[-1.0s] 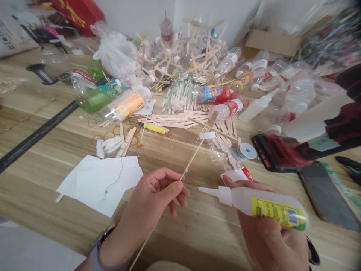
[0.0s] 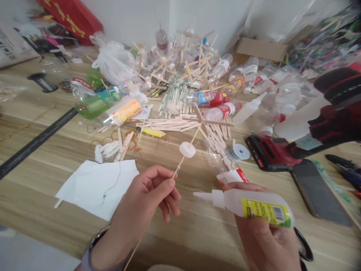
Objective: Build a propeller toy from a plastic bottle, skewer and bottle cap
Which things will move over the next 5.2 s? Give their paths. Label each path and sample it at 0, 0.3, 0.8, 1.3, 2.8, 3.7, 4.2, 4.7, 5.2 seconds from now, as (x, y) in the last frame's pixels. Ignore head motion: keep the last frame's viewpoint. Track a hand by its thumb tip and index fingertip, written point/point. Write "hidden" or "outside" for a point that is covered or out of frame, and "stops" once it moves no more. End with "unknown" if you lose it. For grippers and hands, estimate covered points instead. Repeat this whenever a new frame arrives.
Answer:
glue bottle with yellow label: (252, 205) hidden hidden (244, 190) hidden hidden (281, 183) (272, 181) (272, 181)
wooden skewer with propeller and white cap: (178, 168) (182, 187) (188, 193) (189, 184) (190, 188) (183, 177) (185, 178) (187, 180) (192, 185)
left hand: (179, 178)/(176, 181) (187, 190)/(182, 193) (192, 199)/(189, 185) (189, 192)/(187, 197) (186, 199)/(185, 205) (185, 187)/(182, 190) (185, 189)/(183, 192) (187, 190)/(185, 194) (189, 192)/(189, 203)
right hand: (249, 216)/(241, 189) (267, 211)/(239, 185) (289, 211)/(249, 182) (258, 204)/(244, 181) unknown

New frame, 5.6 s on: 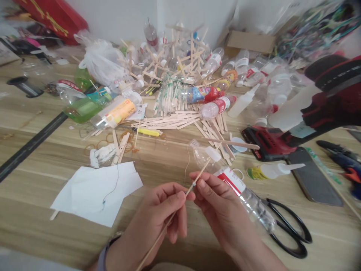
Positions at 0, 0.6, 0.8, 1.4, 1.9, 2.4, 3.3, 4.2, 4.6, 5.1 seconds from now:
wooden skewer with propeller and white cap: (194, 184) (194, 185) (194, 185) (193, 189) (193, 191) stops
left hand: (189, 189)/(192, 205) (190, 189)/(191, 204) (191, 191)/(191, 204) (194, 194)/(190, 203) (196, 198)/(187, 204) (200, 202)/(186, 202) (194, 199)/(186, 206) (192, 191)/(191, 212) (194, 194)/(188, 213) (193, 196)/(192, 214)
right hand: (197, 179)/(191, 176) (197, 183)/(191, 181) (197, 183)/(190, 181) (198, 184)/(190, 183) (198, 185)/(191, 186) (197, 184)/(190, 183) (194, 184)/(190, 184) (195, 187)/(191, 190) (195, 187)/(189, 188) (195, 187)/(188, 184)

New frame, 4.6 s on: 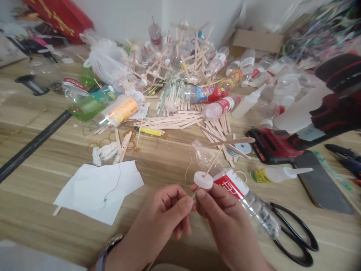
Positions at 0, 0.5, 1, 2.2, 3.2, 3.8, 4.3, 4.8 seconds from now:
right hand: (196, 188)/(190, 189) (197, 189)/(190, 186) (196, 188)/(192, 196) (196, 188)/(188, 190) (196, 190)/(188, 186) (196, 191)/(190, 196) (196, 191)/(191, 201) (196, 191)/(189, 194)

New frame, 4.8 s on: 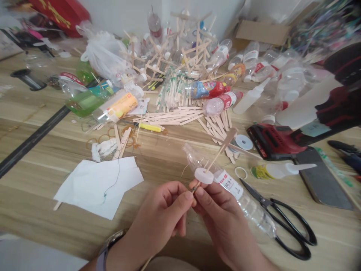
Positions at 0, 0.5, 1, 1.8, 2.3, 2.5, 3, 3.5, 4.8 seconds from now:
wooden skewer with propeller and white cap: (193, 191) (193, 191) (193, 188) (196, 188) (198, 188) (197, 186) (189, 183) (190, 180) (197, 188)
left hand: (193, 190)/(191, 209) (192, 187)/(193, 210) (192, 184)/(193, 209) (195, 185)/(195, 208) (199, 192)/(193, 208) (197, 188)/(194, 206) (192, 184)/(190, 200) (191, 182)/(187, 199) (197, 191)/(192, 210)
right hand: (196, 187)/(189, 190) (196, 186)/(188, 188) (201, 184)/(191, 186) (198, 183)/(192, 189) (201, 184)/(193, 185) (201, 184)/(193, 185) (205, 180)/(204, 213) (242, 192)/(219, 185) (200, 182)/(198, 194)

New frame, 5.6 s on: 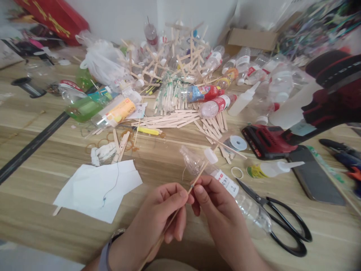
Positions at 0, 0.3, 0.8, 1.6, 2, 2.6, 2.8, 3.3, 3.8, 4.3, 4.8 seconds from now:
wooden skewer with propeller and white cap: (191, 187) (188, 182) (188, 181) (188, 181) (189, 185) (191, 186) stops
left hand: (190, 189)/(191, 207) (185, 181)/(188, 200) (184, 181)/(188, 201) (186, 182)/(188, 201) (187, 186)/(189, 205) (188, 188)/(188, 206) (189, 187)/(188, 206) (189, 187)/(187, 206) (189, 188)/(186, 207) (190, 189)/(189, 209) (190, 188)/(190, 208)
right hand: (194, 183)/(190, 189) (198, 180)/(191, 187) (203, 182)/(206, 218) (217, 182)/(211, 215) (197, 180)/(190, 187) (193, 181)/(188, 188) (201, 177)/(194, 195) (194, 183)/(193, 194) (195, 180)/(189, 189) (193, 180)/(191, 190) (193, 181)/(192, 191)

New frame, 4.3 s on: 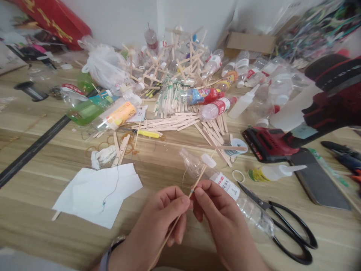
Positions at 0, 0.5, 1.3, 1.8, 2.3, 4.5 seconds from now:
wooden skewer with propeller and white cap: (192, 190) (192, 191) (193, 191) (193, 191) (191, 188) (216, 153)
left hand: (191, 194)/(190, 215) (190, 193)/(190, 213) (191, 194)/(191, 214) (192, 194)/(193, 214) (189, 188)/(191, 210) (205, 163)/(207, 159)
right hand: (194, 185)/(192, 195) (193, 185)/(193, 195) (194, 185)/(192, 194) (194, 186)/(192, 195) (193, 186)/(185, 185) unknown

